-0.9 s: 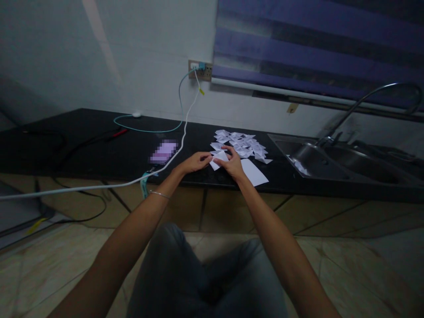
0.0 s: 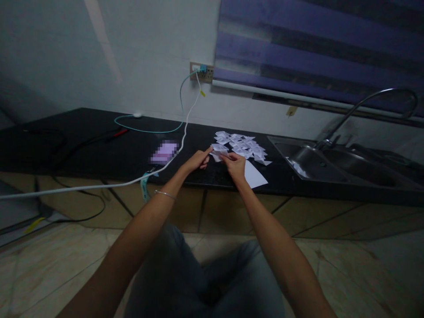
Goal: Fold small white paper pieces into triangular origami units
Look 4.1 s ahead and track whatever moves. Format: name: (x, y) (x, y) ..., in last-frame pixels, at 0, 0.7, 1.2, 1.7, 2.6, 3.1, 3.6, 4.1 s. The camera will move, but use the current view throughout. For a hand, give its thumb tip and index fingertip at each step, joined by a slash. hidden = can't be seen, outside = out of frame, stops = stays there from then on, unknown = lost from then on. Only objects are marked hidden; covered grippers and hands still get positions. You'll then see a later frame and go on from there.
partly folded white paper piece: (217, 154) (215, 161) (216, 162) (218, 163) (211, 162) (211, 164) (211, 164) (215, 166)
left hand: (213, 148)/(204, 163) (217, 156)/(211, 166) (216, 157)/(211, 167) (215, 158)/(212, 163) (213, 154)/(207, 161) (214, 155)/(208, 161) (214, 156)/(209, 161) (217, 159)/(214, 166)
right hand: (220, 156)/(220, 158) (218, 158)/(218, 154) (217, 159)/(218, 155) (220, 157)/(219, 156) (214, 165)/(209, 162) (212, 165)/(208, 163) (213, 161)/(212, 161) (215, 163)/(215, 166)

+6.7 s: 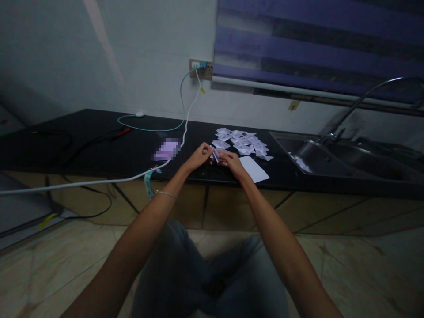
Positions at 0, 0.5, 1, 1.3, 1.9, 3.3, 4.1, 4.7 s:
partly folded white paper piece: (215, 155) (215, 157) (214, 161) (220, 164) (215, 149) (213, 152) (211, 149) (216, 154)
left hand: (216, 149)/(211, 151) (217, 152)/(215, 155) (218, 154)/(213, 159) (220, 160)/(214, 168) (216, 153)/(214, 161) (220, 156)/(214, 165) (217, 153)/(212, 163) (219, 157)/(214, 165)
right hand: (219, 155)/(214, 153) (216, 158)/(215, 156) (218, 156)/(220, 155) (219, 156)/(223, 151) (217, 155)/(219, 148) (221, 156)/(215, 147) (214, 161)/(212, 145) (222, 156)/(220, 153)

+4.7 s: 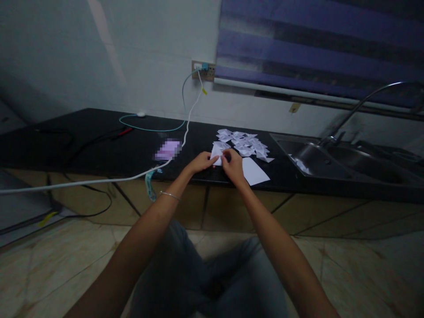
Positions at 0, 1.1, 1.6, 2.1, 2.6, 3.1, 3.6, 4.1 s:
left hand: (220, 158)/(215, 166) (216, 149)/(214, 160) (217, 149)/(215, 159) (221, 158)/(219, 162) (218, 155)/(218, 154) (216, 157)/(214, 151) stops

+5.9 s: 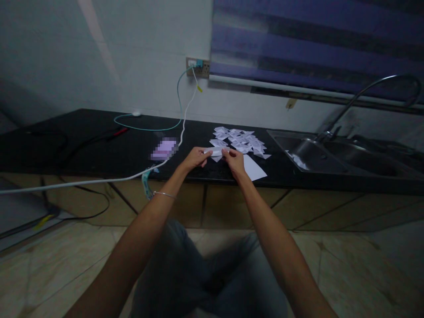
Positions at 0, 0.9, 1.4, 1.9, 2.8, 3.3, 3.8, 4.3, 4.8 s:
left hand: (215, 152)/(211, 160) (215, 153)/(213, 159) (215, 150)/(214, 161) (213, 152)/(213, 151) (213, 149)/(213, 148) (214, 148)/(214, 149) (213, 149)/(214, 150) (210, 145)/(210, 151) (209, 143)/(208, 146)

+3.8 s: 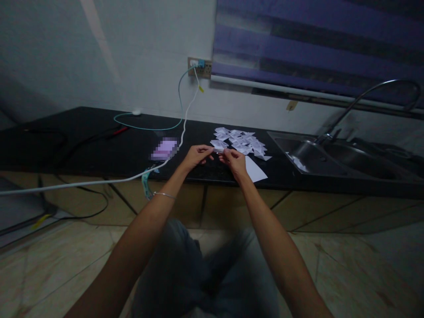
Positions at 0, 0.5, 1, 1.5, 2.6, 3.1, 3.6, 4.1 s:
left hand: (215, 150)/(215, 151) (212, 146)/(211, 152) (210, 144)/(209, 147) (210, 145)/(209, 148) (213, 148)/(210, 139) (218, 155)/(216, 155) (213, 145)/(216, 159) (212, 145)/(211, 155)

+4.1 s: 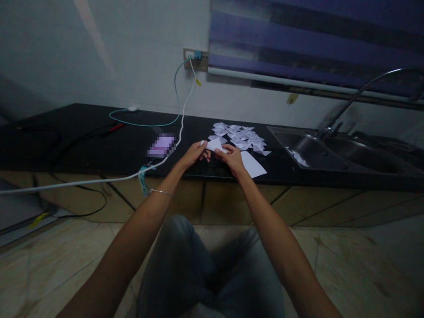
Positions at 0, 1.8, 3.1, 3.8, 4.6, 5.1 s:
left hand: (209, 140)/(209, 151) (211, 145)/(208, 151) (213, 146)/(209, 154) (212, 144)/(209, 153) (210, 142)/(204, 148) (211, 149)/(208, 151)
right hand: (216, 150)/(218, 148) (211, 155)/(211, 154) (219, 148)/(222, 150) (215, 152)/(214, 150) (215, 152)/(215, 156) (209, 158)/(210, 160)

